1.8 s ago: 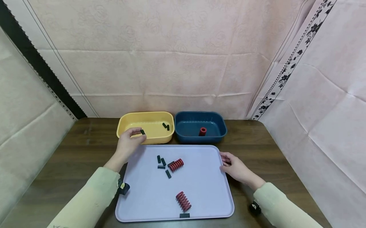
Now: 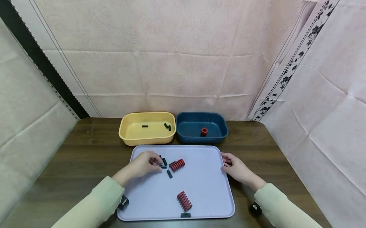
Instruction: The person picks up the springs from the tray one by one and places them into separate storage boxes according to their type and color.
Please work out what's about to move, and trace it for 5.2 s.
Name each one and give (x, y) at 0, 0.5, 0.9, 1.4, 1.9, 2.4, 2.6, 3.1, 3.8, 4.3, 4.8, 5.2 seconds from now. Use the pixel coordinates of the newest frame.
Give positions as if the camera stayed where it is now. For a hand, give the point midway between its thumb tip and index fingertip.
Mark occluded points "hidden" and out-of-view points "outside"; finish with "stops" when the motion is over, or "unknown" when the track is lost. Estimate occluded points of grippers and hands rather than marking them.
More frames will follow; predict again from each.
small dark green spring: (163, 167) (163, 167) (163, 168) (157, 157) (150, 138) (145, 130) (145, 130) (151, 136) hidden hidden hidden hidden
left hand: (160, 167) (159, 167) (158, 168) (154, 157) (147, 138) (141, 131) (141, 130) (141, 130) (157, 143) (160, 154) (160, 158) (160, 159)

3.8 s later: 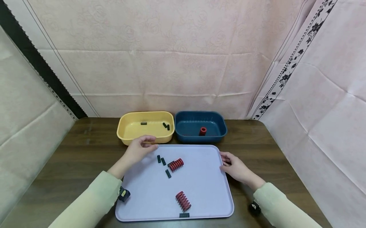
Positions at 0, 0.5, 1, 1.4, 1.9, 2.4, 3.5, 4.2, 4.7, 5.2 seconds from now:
small dark green spring: (159, 159) (159, 159) (159, 159) (159, 159) (158, 159) (157, 149) (138, 134) (136, 134) (163, 131) (163, 131)
left hand: (156, 143) (158, 154) (159, 158) (159, 159) (159, 159) (157, 149) (139, 133) (140, 132) (144, 132) (169, 149)

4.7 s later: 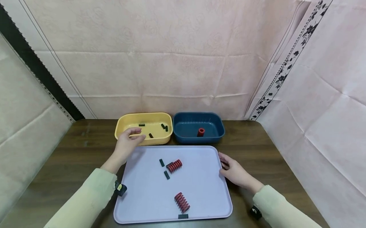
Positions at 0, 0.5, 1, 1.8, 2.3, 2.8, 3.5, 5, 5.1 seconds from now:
large red spring: (175, 166) (175, 166) (175, 166) (175, 166) (176, 161) (178, 145) (182, 133) (216, 131) (216, 131)
left hand: (142, 133) (167, 150) (175, 165) (173, 168) (174, 163) (174, 146) (177, 132) (177, 177) (178, 181)

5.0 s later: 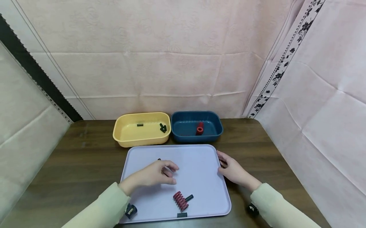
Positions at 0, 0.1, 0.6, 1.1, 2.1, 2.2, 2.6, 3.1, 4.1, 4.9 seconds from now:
large red spring: (181, 201) (181, 201) (181, 201) (182, 198) (175, 148) (174, 144) (178, 133) (196, 124) stops
left hand: (176, 176) (176, 180) (177, 195) (177, 197) (169, 146) (168, 142) (172, 133) (175, 133) (168, 161) (166, 175)

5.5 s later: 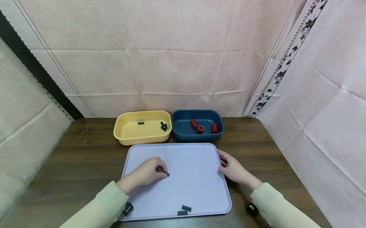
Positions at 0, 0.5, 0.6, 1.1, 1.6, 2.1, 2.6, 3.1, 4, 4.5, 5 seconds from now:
small dark green spring: (166, 173) (156, 145) (150, 134) (144, 127) (144, 135) hidden hidden hidden hidden hidden hidden
small dark green spring: (161, 165) (161, 165) (161, 165) (161, 165) (161, 165) (161, 165) (161, 165) (161, 165) (142, 217) (146, 187) (148, 147)
left hand: (164, 174) (155, 147) (149, 137) (143, 129) (141, 130) (145, 136) (145, 178) (139, 206) (137, 209) (143, 184) (146, 149)

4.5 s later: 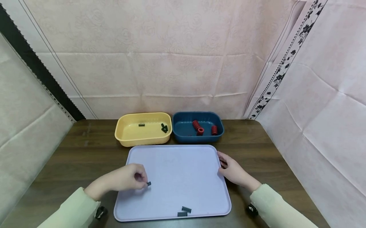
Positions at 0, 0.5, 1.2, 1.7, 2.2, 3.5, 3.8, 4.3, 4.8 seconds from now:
small dark green spring: (148, 184) (149, 147) (140, 129) hidden hidden hidden hidden hidden hidden
small dark green spring: (186, 210) (186, 210) (186, 210) (186, 210) (186, 210) (186, 210) (186, 210) (186, 207) (178, 185)
left hand: (144, 185) (147, 150) (137, 132) (138, 133) (148, 138) (185, 207) (183, 208) (179, 206) (172, 185)

